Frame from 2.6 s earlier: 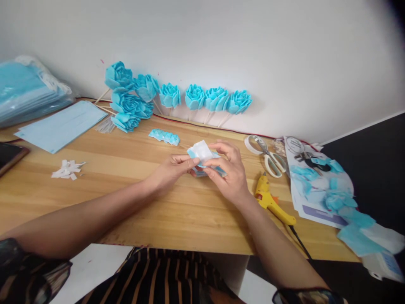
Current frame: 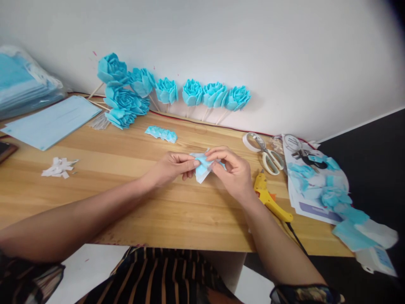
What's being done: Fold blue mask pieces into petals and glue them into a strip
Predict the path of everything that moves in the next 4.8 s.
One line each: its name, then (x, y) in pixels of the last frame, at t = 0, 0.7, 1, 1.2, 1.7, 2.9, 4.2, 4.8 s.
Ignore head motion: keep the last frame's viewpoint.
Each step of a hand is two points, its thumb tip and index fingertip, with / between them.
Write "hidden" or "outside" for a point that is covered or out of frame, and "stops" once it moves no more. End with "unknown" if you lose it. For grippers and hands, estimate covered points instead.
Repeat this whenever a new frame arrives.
blue and white mask piece: (202, 166) (202, 168) (201, 168) (202, 166) (201, 165) (200, 166) (190, 144) (191, 148)
yellow hot glue gun: (266, 197) (266, 197) (266, 197) (266, 197) (266, 197) (266, 197) (255, 146) (236, 160)
left hand: (203, 164)/(195, 174) (204, 161)/(193, 175) (203, 163)/(195, 171) (200, 161)/(194, 168) (201, 162)/(193, 170) (203, 165)/(195, 172) (190, 136)/(180, 149) (190, 140)/(182, 154)
right hand: (210, 162)/(206, 163) (211, 163)/(208, 167) (213, 161)/(203, 163) (214, 157)/(208, 143) (205, 161)/(200, 151) (202, 168)/(195, 149) (253, 145)/(236, 152) (236, 161)/(218, 150)

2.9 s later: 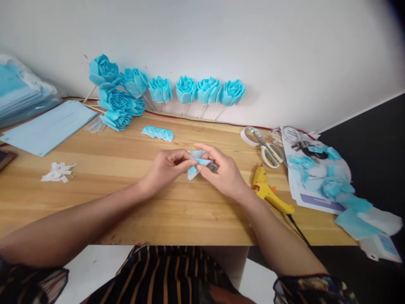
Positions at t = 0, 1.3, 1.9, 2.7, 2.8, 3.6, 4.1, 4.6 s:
blue and white mask piece: (197, 163) (185, 141) (187, 145) (187, 147) (187, 147) (183, 142) stops
yellow hot glue gun: (266, 190) (248, 138) (231, 154) (228, 156) (228, 157) (232, 156) (220, 163) (219, 164)
left hand: (200, 162)/(193, 169) (184, 133)/(175, 146) (184, 137)/(179, 152) (184, 136)/(179, 151) (184, 136)/(179, 152) (180, 130)/(175, 148) stops
right hand: (199, 165)/(191, 145) (247, 137)/(232, 146) (231, 156)/(213, 146) (221, 157)/(208, 145) (220, 158)/(208, 145) (220, 162)/(214, 143) (210, 170)/(203, 150) (208, 172)/(201, 153)

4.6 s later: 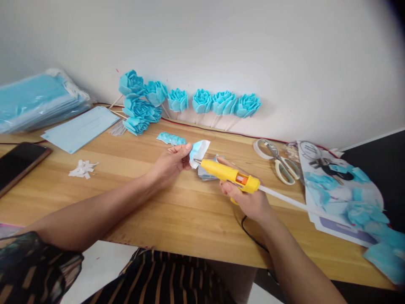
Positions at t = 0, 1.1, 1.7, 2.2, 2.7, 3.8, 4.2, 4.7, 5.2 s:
blue and white mask piece: (198, 153) (199, 154) (198, 153) (197, 150) (202, 156) (206, 173) (206, 171) (207, 171) (203, 171)
yellow hot glue gun: (231, 177) (232, 176) (230, 177) (246, 159) (259, 177) (261, 181) stops
left hand: (196, 143)/(190, 158) (196, 145)/(192, 159) (195, 144)/(190, 158) (192, 139)/(187, 154) (198, 144)/(191, 162) (207, 165)/(200, 173) (209, 166)/(197, 173) (208, 161)/(198, 173) (207, 164)/(200, 167)
right hand: (218, 183)/(212, 163) (219, 182)/(214, 162) (218, 182)/(215, 158) (235, 167)/(248, 140) (258, 177)/(254, 156) (207, 169)/(201, 145) (212, 163)/(206, 144) (207, 170)/(201, 145) (211, 160)/(205, 144)

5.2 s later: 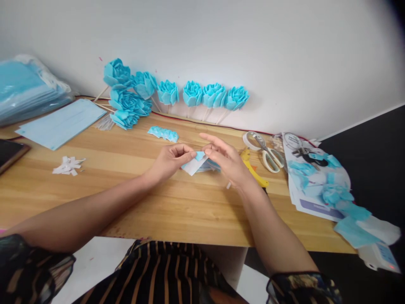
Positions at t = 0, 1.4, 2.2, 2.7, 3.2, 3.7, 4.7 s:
blue and white mask piece: (196, 162) (191, 142) (196, 144) (196, 145) (195, 144) (197, 145) (198, 156)
left hand: (199, 154)/(192, 159) (190, 143)/(186, 145) (193, 146)/(192, 150) (199, 152)/(192, 157) (195, 149)/(190, 156) stops
right hand: (203, 151)/(197, 135) (189, 157)/(184, 160) (201, 151)/(200, 151) (202, 151)/(203, 151) (198, 151)/(202, 137) (208, 144)/(205, 134) (197, 153)/(200, 132)

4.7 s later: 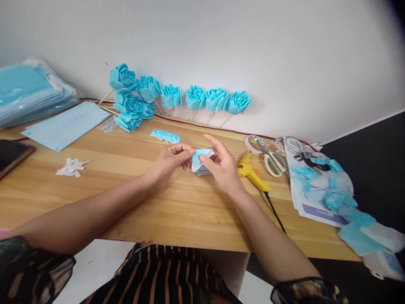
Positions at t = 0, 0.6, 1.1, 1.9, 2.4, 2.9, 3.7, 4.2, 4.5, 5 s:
blue and white mask piece: (200, 159) (198, 160) (196, 161) (205, 154) (207, 153) (205, 154) (203, 153) (199, 158) (197, 159) (196, 162)
left hand: (197, 151)/(192, 158) (196, 151)/(191, 157) (197, 152)/(191, 158) (203, 156)/(194, 162) (201, 159)/(195, 163) (202, 157)/(194, 164) stops
right hand: (200, 156)/(202, 135) (209, 147)/(205, 139) (201, 154)/(199, 141) (201, 155)/(202, 139) (206, 151)/(209, 135) (204, 153)/(205, 136) (208, 149)/(208, 134) (199, 158)/(198, 139) (208, 150)/(201, 138) (202, 155)/(201, 139)

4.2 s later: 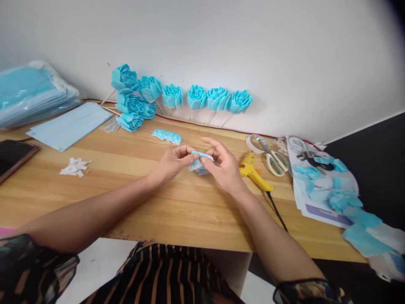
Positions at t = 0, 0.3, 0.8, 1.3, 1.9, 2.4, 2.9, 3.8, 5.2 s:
blue and white mask piece: (200, 158) (198, 158) (198, 162) (198, 160) (197, 155) (198, 154) (201, 155) (189, 145) (194, 151)
left hand: (204, 155)/(195, 159) (202, 154)/(194, 157) (201, 156)/(195, 159) (201, 155)/(194, 159) (197, 149)/(192, 155) (197, 149)/(192, 155) (201, 150)/(198, 157) (189, 140)/(181, 151) (192, 144)/(186, 156)
right hand: (201, 158)/(200, 139) (210, 150)/(203, 137) (203, 154)/(202, 139) (206, 155)/(203, 135) (215, 147)/(215, 127) (195, 162)/(199, 135) (198, 159)/(203, 133) (210, 147)/(210, 158) (225, 143)/(221, 165)

